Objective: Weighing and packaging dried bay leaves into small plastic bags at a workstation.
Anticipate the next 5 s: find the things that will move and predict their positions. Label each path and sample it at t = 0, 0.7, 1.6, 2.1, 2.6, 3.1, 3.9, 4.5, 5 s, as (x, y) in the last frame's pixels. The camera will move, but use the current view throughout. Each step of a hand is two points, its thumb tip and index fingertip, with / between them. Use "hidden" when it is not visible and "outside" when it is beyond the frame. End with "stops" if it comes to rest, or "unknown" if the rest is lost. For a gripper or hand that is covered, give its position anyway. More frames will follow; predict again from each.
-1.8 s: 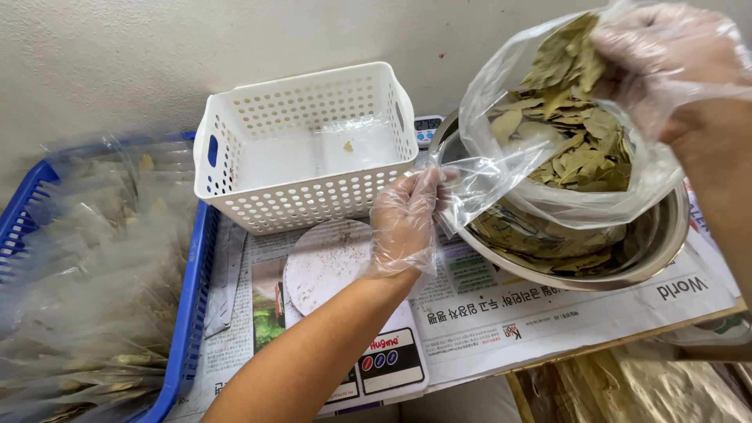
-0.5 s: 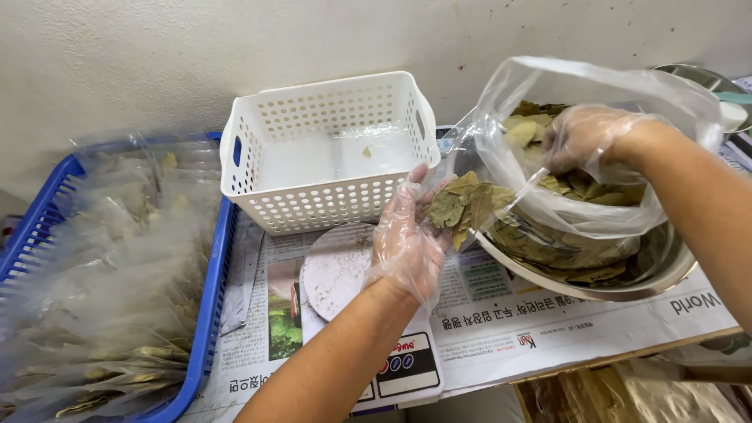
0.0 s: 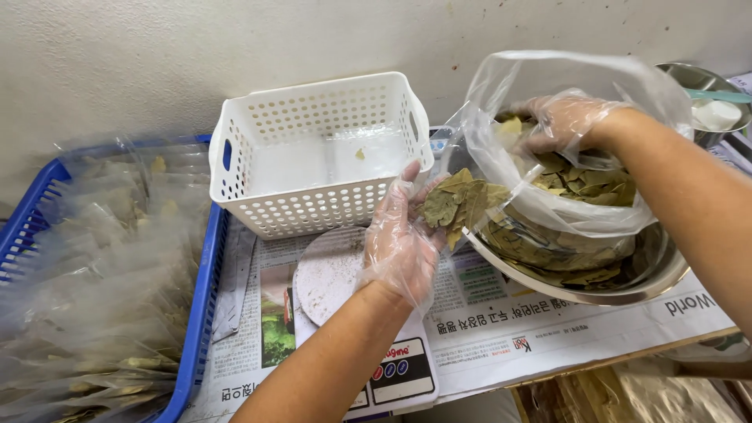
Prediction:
small clear plastic bag: (470, 192) (475, 195) (477, 198) (477, 195) (494, 203) (478, 191) (356, 228) (326, 283) (326, 283)
handful of dried bay leaves: (462, 202) (466, 206) (472, 209) (474, 205) (490, 215) hidden hidden hidden hidden
handful of dried bay leaves: hidden (547, 156) (588, 106) (590, 105) (551, 124) (483, 166) hidden hidden hidden
left hand: (401, 186)/(412, 166) (411, 184)/(418, 168) (416, 188)/(421, 173) (416, 183)/(424, 168) (437, 190)/(448, 170) (427, 184)/(436, 168) (304, 230)/(273, 197) (249, 250)/(245, 228) (292, 265)/(249, 210)
right hand: (512, 150)/(498, 112) (567, 168)/(553, 149) (586, 102)/(584, 77) (594, 102)/(595, 92) (552, 116)/(536, 113) (501, 150)/(512, 125) (389, 208)/(391, 173) (383, 222)/(409, 198) (385, 216)/(410, 224)

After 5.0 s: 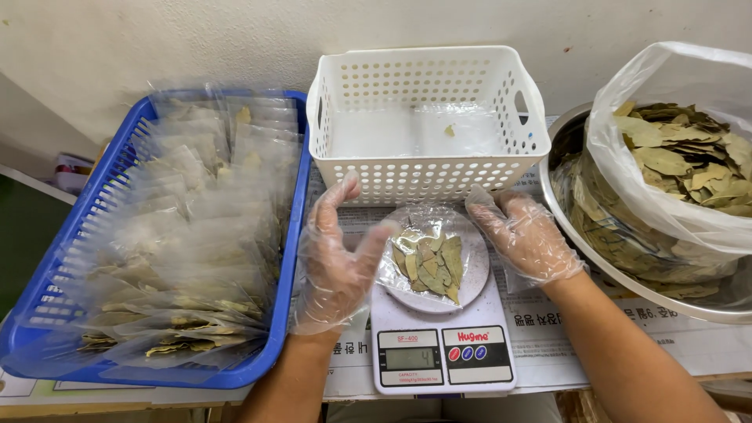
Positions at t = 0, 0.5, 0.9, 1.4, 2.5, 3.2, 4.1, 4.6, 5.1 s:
small clear plastic bag: (427, 258) (435, 259) (394, 238) (144, 63) (195, 126) (175, 131) hidden hidden hidden
small clear plastic bag: hidden hidden hidden hidden hidden hidden (439, 131) (483, 135) (530, 218)
left hand: (399, 235)/(349, 175) (427, 305)/(394, 197) (426, 259)/(406, 199) (385, 226)/(342, 189) (391, 238)/(350, 203) (389, 237)/(347, 204) (393, 242)/(403, 212) (400, 241)/(414, 214) (496, 255)/(426, 176)
right hand: (469, 200)/(485, 212) (456, 231)/(468, 219) (445, 246)/(446, 210) (274, 13)/(267, 70) (239, 112)/(209, 118) (170, 117)/(197, 131) (471, 158)/(481, 168) (514, 136)/(516, 139) (558, 223)/(546, 240)

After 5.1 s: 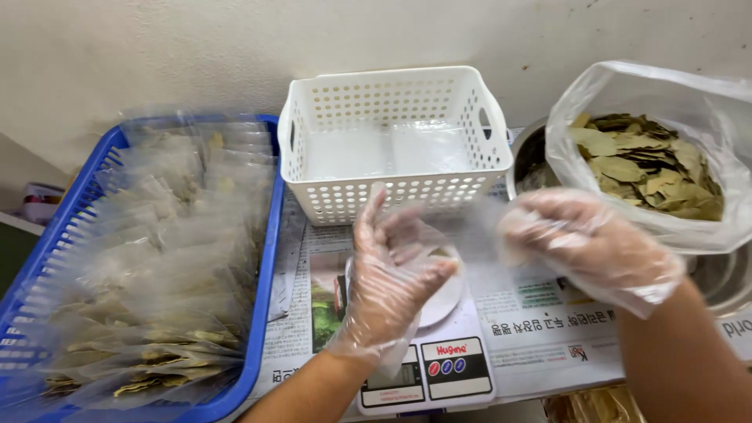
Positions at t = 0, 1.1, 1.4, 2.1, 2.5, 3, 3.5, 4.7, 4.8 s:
small clear plastic bag: (488, 229) (495, 234) (517, 209) (574, 161) (559, 158) (595, 157) (590, 150) (575, 154) (576, 154)
handful of dried bay leaves: hidden hidden hidden hidden (658, 131) (708, 90) (704, 89) (697, 85) (684, 93)
left hand: (452, 268)/(388, 192) (471, 222)/(474, 256) (464, 205)/(472, 225) (522, 159)/(522, 193) (510, 159)/(512, 185) (546, 158)/(554, 181) (539, 151)/(547, 173) (524, 153)/(539, 172) (524, 152)/(537, 171)
right hand: (513, 233)/(504, 250) (527, 246)/(500, 195) (647, 204)/(631, 162) (647, 152)/(625, 149) (661, 142)/(663, 116) (726, 97)/(717, 86) (701, 103)/(751, 83) (714, 168)/(688, 103) (677, 109)/(692, 81)

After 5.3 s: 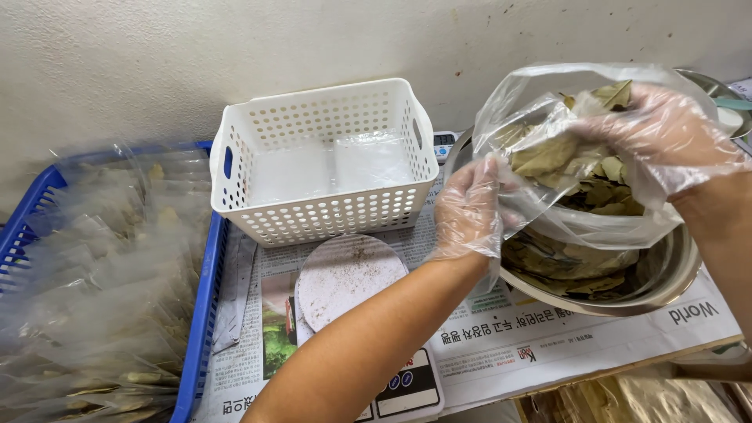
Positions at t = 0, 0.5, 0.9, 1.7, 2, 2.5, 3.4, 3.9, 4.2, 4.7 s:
small clear plastic bag: (535, 162) (543, 189) (543, 200) (525, 194) (530, 195) (509, 196) (495, 219) (467, 207) (477, 209) (484, 201)
handful of dried bay leaves: (562, 141) (546, 194) (543, 209) (520, 198) (528, 197) (503, 199) (492, 219) (459, 210) (470, 212) (479, 203)
handful of dried bay leaves: hidden hidden hidden hidden hidden hidden hidden hidden (586, 128) (618, 95)
left hand: (497, 160)/(505, 164) (489, 166)/(507, 158) (472, 165)/(505, 152) (452, 184)/(488, 164) (484, 189)/(518, 161) (514, 229)/(521, 195) (499, 245)/(493, 205) (471, 245)/(450, 197) (485, 247)/(463, 207) (493, 231)/(485, 200)
right hand: (570, 123)/(575, 111) (565, 166)/(550, 157) (559, 183)/(549, 185) (573, 161)/(566, 141) (549, 131)/(570, 122) (564, 172)/(534, 140) (551, 200)/(499, 200) (548, 191)/(545, 153) (569, 148)/(591, 135) (599, 125)/(601, 107)

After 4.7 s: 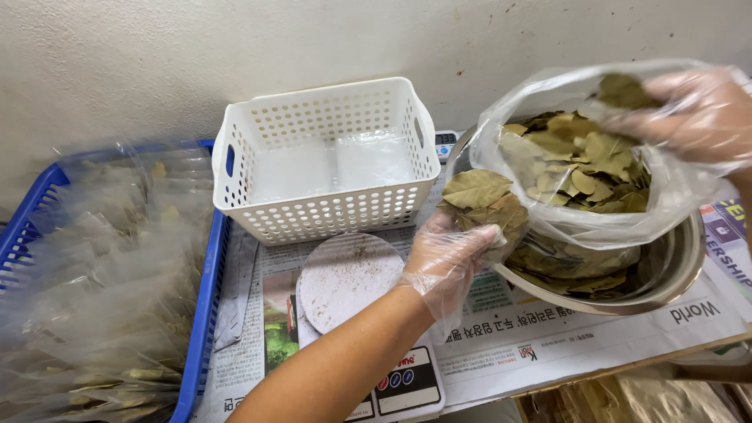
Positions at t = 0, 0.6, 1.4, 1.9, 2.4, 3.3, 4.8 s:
small clear plastic bag: (488, 200) (525, 194) (525, 183) (460, 187) (383, 215) (352, 258) (357, 289)
handful of dried bay leaves: (483, 202) (516, 200) (508, 195) hidden hidden hidden hidden
handful of dried bay leaves: (623, 94) (555, 100) (576, 108) hidden hidden hidden hidden
left hand: (497, 230)/(488, 199) (530, 233)/(514, 199) (523, 225)/(501, 191) (469, 233)/(450, 190) (392, 259)/(392, 213) (307, 274)/(274, 228) (365, 326)/(310, 229)
right hand: (603, 124)/(605, 106) (546, 133)/(542, 129) (570, 122)/(562, 124) (576, 142)/(564, 123) (498, 140)/(476, 126) (380, 223)/(378, 222) (376, 258)/(381, 251)

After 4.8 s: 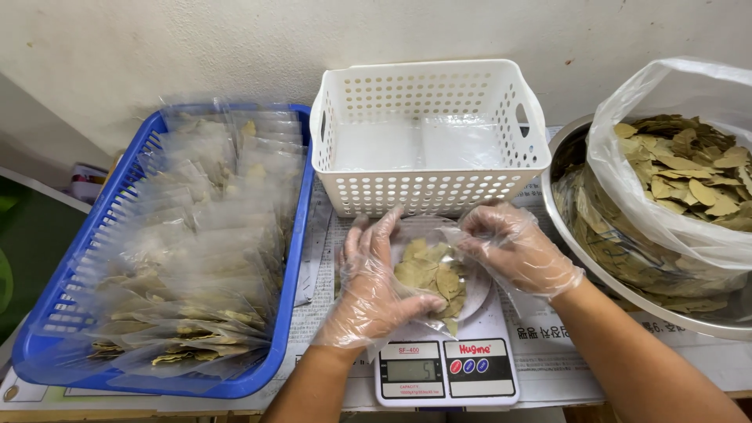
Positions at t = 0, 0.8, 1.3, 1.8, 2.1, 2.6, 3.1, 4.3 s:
small clear plastic bag: (435, 273) (443, 260) (446, 261) (443, 255) (443, 254) (456, 277) (443, 289) (426, 273)
left hand: (444, 310)/(397, 206) (449, 279)/(431, 227) (451, 282)/(435, 230) (456, 290)/(429, 229) (455, 287)/(433, 228) (461, 302)/(457, 270) (446, 290)/(446, 268) (357, 235)/(358, 208)
right hand: (455, 244)/(458, 239) (477, 270)/(476, 253) (478, 261)/(470, 254) (682, 217)/outside (708, 147)/(747, 146) (544, 248)/(494, 256) (524, 279)/(465, 270) (471, 222)/(491, 206)

